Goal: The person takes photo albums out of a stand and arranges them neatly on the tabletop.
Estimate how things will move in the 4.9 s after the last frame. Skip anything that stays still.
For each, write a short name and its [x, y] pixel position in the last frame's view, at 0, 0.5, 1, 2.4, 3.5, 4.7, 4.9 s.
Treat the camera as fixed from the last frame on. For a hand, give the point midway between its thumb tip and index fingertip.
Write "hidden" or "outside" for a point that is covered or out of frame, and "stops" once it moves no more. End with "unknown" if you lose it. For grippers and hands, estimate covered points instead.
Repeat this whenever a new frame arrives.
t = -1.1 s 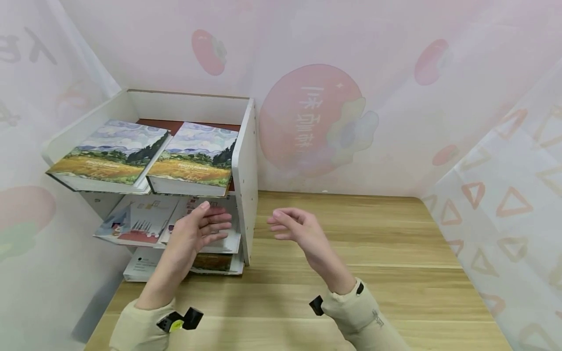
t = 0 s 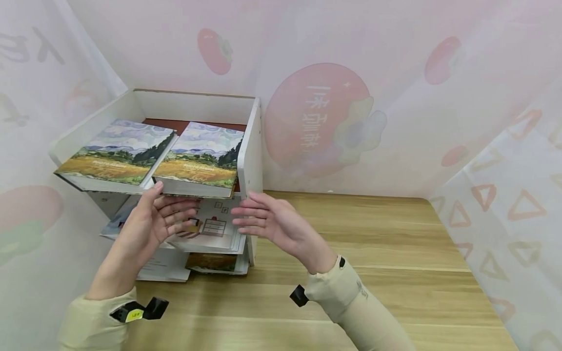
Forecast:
landscape painting photo album: [200, 156] [200, 156] [201, 157] [199, 161] [197, 164] stops
left hand: [169, 190] [161, 186] [158, 183] [157, 184] [154, 191] [165, 201] [164, 201]
right hand: [237, 199] [226, 194] [219, 191] [216, 192] [218, 201] stops

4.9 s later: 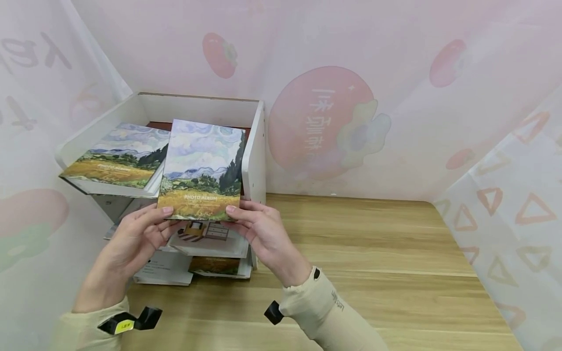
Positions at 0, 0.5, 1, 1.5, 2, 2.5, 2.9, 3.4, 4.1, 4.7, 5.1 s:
landscape painting photo album: [202, 171] [202, 175] [200, 180] [197, 184] [195, 183] [193, 181] [199, 180] [216, 183] [257, 195] [295, 207] [306, 214]
left hand: [168, 204] [165, 205] [166, 210] [164, 216] [162, 217] [162, 214] [170, 213] [186, 215] [225, 229] [254, 236] [266, 240]
right hand: [221, 204] [225, 205] [224, 208] [224, 213] [224, 213] [222, 211] [230, 209] [246, 212] [284, 221] [315, 236] [324, 245]

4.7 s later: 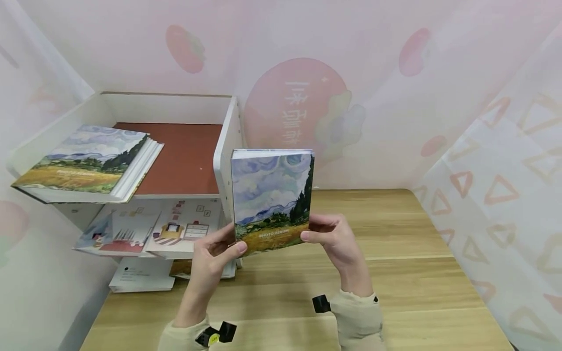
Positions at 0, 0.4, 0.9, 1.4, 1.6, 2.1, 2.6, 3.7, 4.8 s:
landscape painting photo album: [273, 201] [286, 207] [297, 220] [293, 229] [293, 233] [296, 230] [296, 234] [295, 229] [293, 229]
left hand: [233, 233] [247, 236] [263, 244] [264, 249] [268, 252] [272, 248] [269, 242] stops
right hand: [295, 228] [305, 237] [315, 245] [310, 249] [308, 250] [309, 247] [310, 248] [311, 242] [307, 243]

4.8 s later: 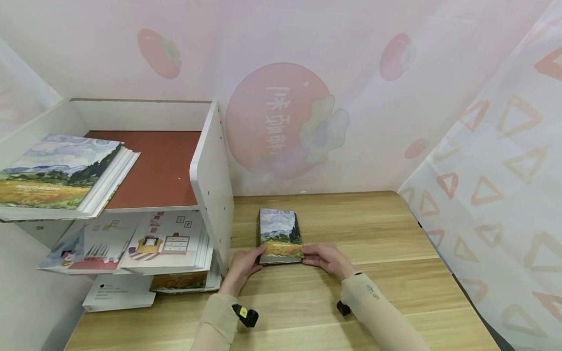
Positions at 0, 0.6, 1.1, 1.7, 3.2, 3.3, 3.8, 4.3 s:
left hand: [255, 248] [257, 249] [257, 250] [254, 249] [262, 260] [259, 262] [236, 270] [203, 274]
right hand: [294, 249] [295, 249] [295, 249] [294, 250] [300, 244] [297, 246] [279, 259] [269, 260]

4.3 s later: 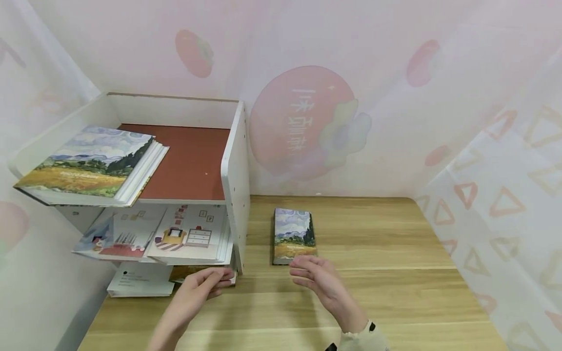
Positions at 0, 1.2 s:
left hand: [223, 268] [144, 246]
right hand: [286, 259] [228, 253]

